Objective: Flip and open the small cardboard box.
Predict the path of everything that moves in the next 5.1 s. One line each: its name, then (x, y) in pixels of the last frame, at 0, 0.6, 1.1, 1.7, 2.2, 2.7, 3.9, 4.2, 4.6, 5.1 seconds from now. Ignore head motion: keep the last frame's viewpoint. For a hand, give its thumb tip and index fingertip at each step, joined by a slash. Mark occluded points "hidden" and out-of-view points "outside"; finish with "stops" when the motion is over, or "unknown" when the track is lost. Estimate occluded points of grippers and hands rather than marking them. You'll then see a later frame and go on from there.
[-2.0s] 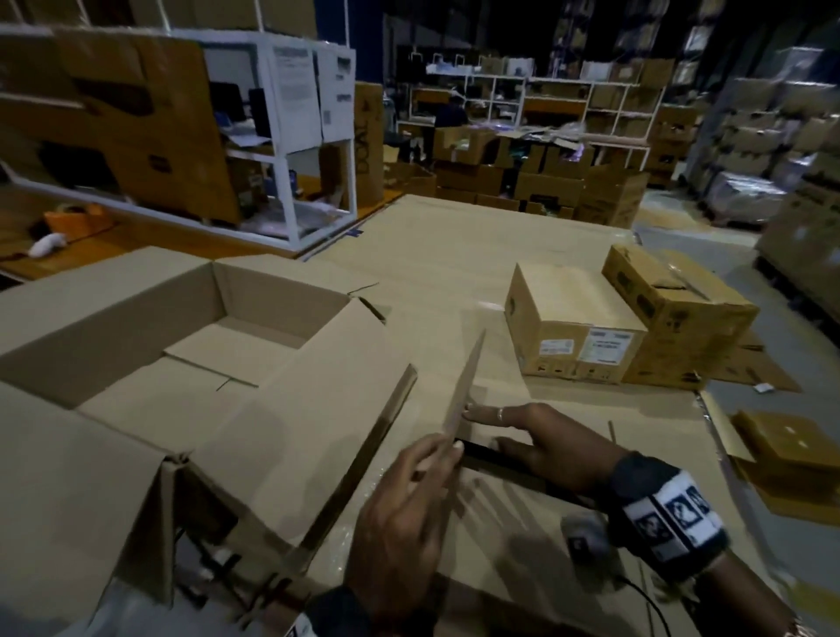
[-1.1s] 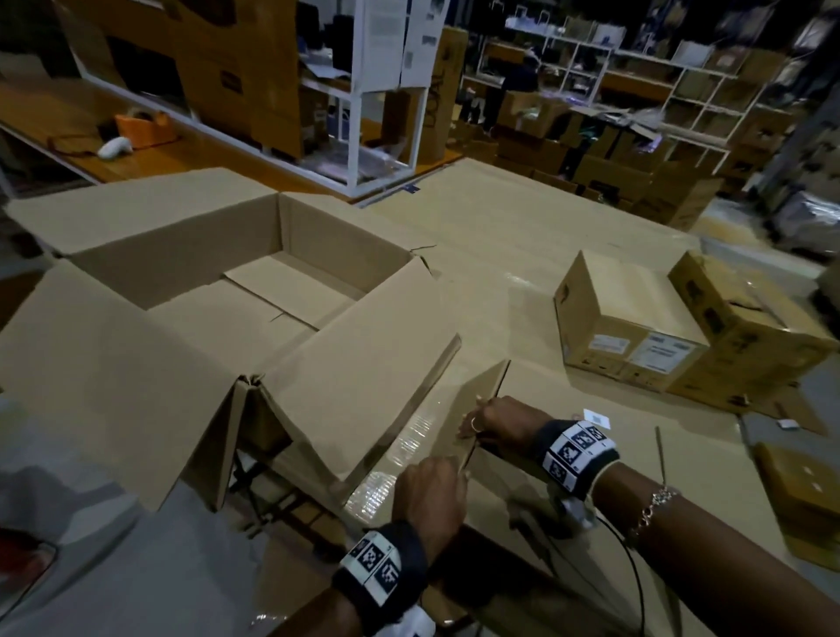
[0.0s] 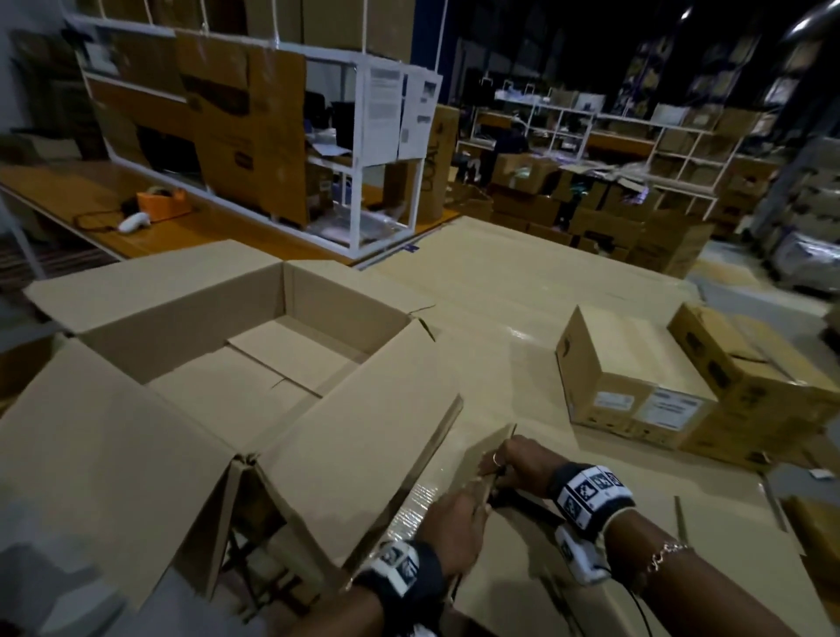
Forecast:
plain brown cardboard box: (564, 558) (554, 574) (557, 564) (564, 511) (554, 516) (557, 516) (563, 623) outside outside (583, 630)
left hand: (485, 500)/(485, 494) (512, 482)/(512, 466) (565, 490)/(567, 476) (581, 457)/(578, 438) (564, 447)/(574, 444) (537, 436)/(543, 429) (544, 610)/(552, 572) outside outside outside
right hand: (498, 488)/(485, 477) (550, 497)/(536, 494) (601, 518)/(603, 474) (596, 466)/(598, 447) (596, 460)/(593, 458) (613, 476)/(614, 471) outside/(629, 627) outside outside outside

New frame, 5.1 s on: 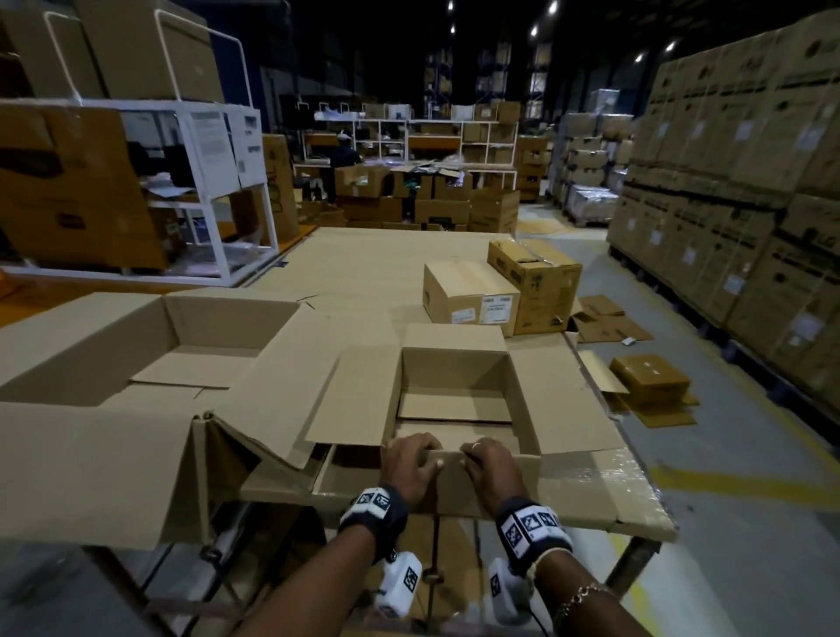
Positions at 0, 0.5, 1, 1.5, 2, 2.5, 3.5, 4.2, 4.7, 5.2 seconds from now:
plain brown cardboard box: (457, 414) (455, 414) (452, 408) (455, 412) (449, 403) (448, 397) (392, 346) (180, 292) (142, 323) (159, 364)
left hand: (440, 465)/(436, 459) (427, 455)/(427, 458) (423, 459)/(420, 444) (393, 448)/(365, 416) (387, 414)/(380, 367) (366, 410)/(386, 362) (293, 346)/(309, 292) (32, 296)/(37, 232) (11, 331)/(14, 273) (52, 368)/(58, 313)
right hand: (464, 459)/(459, 460) (490, 457)/(486, 457) (502, 462)/(499, 447) (530, 459)/(549, 427) (527, 414)/(531, 371) (520, 413)/(524, 373) (477, 342)/(463, 305) (243, 291)/(231, 235) (178, 319)/(160, 273) (193, 350)/(174, 316)

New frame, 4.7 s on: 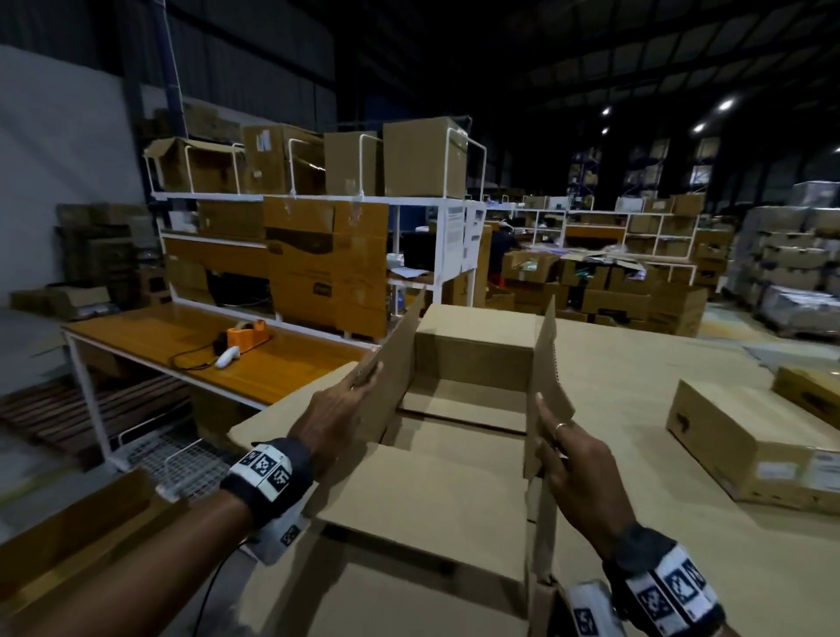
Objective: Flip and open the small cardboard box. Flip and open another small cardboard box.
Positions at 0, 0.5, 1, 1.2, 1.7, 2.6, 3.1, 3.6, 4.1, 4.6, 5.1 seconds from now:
plain brown cardboard box: (459, 427) (453, 480) (460, 484) (460, 482) (467, 478) (494, 419) stops
left hand: (362, 419)/(382, 362) (359, 453)/(376, 397) (357, 462)/(356, 407) (349, 446)/(340, 396) (376, 476)/(366, 447) (417, 497)/(434, 446) (696, 635)/(703, 565) outside outside (810, 475)/(782, 444) (794, 467)/(763, 429)
right hand: (539, 446)/(538, 391) (516, 475)/(506, 430) (515, 504)/(522, 470) (540, 515)/(560, 466) (504, 524)/(529, 511) (479, 519)/(503, 486) outside/(802, 624) outside outside outside outside

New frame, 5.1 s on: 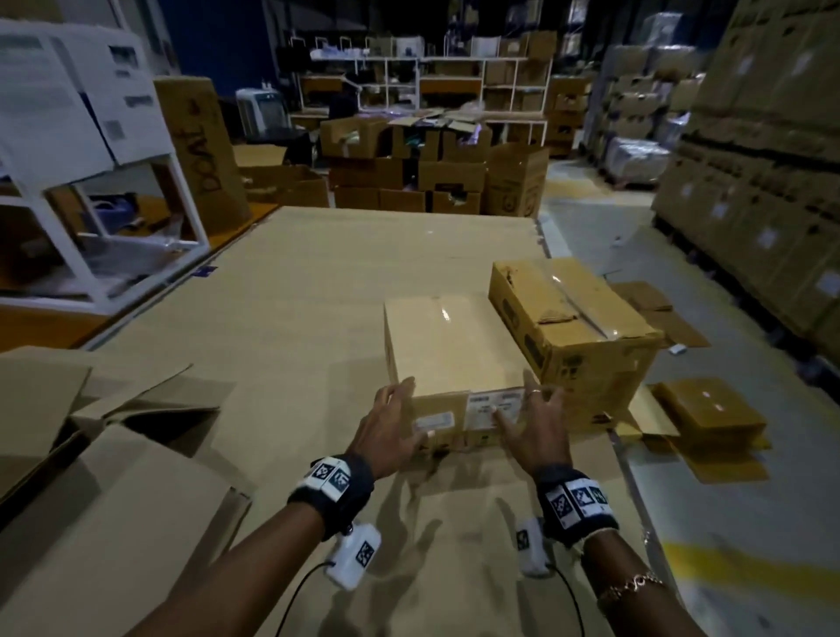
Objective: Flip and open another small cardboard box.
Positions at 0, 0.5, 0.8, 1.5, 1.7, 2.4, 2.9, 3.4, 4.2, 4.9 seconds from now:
taped tan cardboard box with white labels: (457, 372) (435, 373) (434, 381) (398, 546) outside outside outside outside outside outside
left hand: (430, 432)/(413, 380) (408, 408)/(384, 366) (416, 428)/(381, 368) outside/(280, 581) outside outside outside outside outside outside
right hand: (493, 412)/(526, 373) (473, 404)/(488, 375) (464, 415)/(476, 383) outside/(447, 613) outside outside outside outside outside outside

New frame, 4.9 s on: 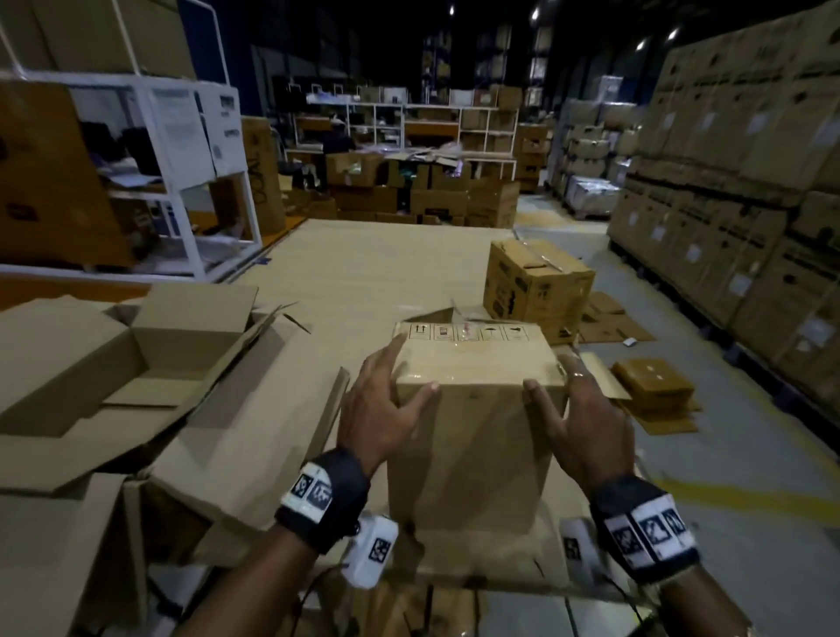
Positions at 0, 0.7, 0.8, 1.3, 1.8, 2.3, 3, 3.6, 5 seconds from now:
taped tan cardboard box with white labels: (472, 420) (473, 403) (474, 396) (470, 457) (467, 467) (471, 468) (493, 467) (497, 450) (487, 452)
left hand: (434, 385)/(404, 333) (430, 427)/(414, 359) (422, 449)/(414, 380) (409, 522)/(417, 501) (383, 493)/(397, 487) (450, 466)/(464, 448) (537, 423)/(556, 421) (537, 415)/(549, 420) (483, 493)/(473, 440)
right hand: (535, 383)/(562, 359) (514, 431)/(542, 373) (507, 460)/(539, 393) (503, 563)/(521, 508) (501, 547)/(527, 506) (466, 525)/(481, 488) (551, 476)/(559, 468) (561, 463)/(553, 456) (500, 427)/(485, 414)

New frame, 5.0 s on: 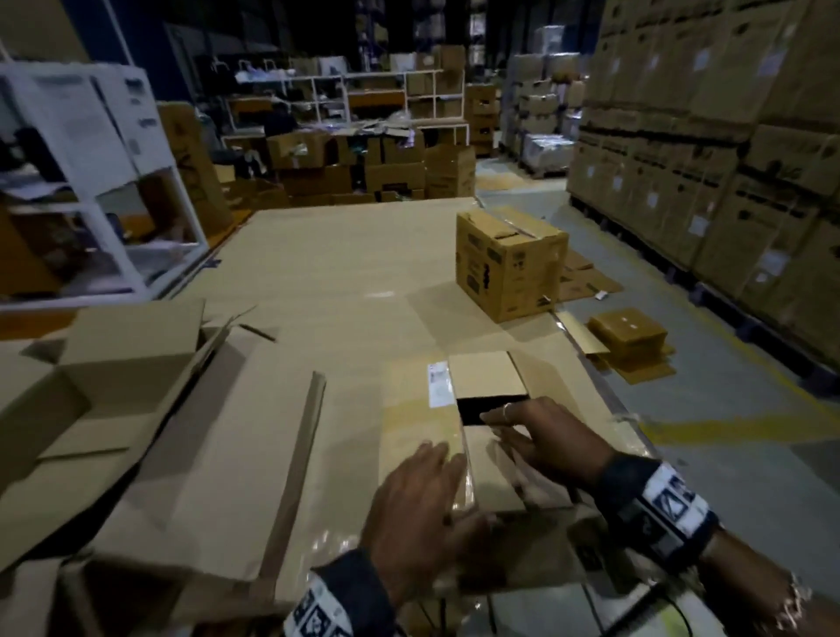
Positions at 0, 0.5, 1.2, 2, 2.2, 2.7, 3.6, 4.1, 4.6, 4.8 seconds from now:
taped tan cardboard box with white labels: (486, 460) (486, 471) (467, 458) (474, 466) (475, 469) (468, 461) (455, 425) (447, 434) (453, 437) (454, 437)
left hand: (489, 510)/(468, 447) (458, 473)/(435, 425) (390, 479)/(374, 495) (388, 444)/(386, 441) (385, 442)/(373, 418) (391, 419)/(399, 410) (432, 342)/(438, 327) (419, 369)/(424, 356) (405, 368)/(411, 358) (404, 367)/(407, 358)
right hand: (496, 429)/(478, 415) (450, 417)/(410, 388) (389, 452)/(365, 460) (390, 414)/(374, 411) (390, 413)/(379, 412) (440, 396)/(412, 365) (453, 342)/(449, 309) (445, 363)/(444, 360) (464, 360)/(464, 356) (473, 360)/(474, 356)

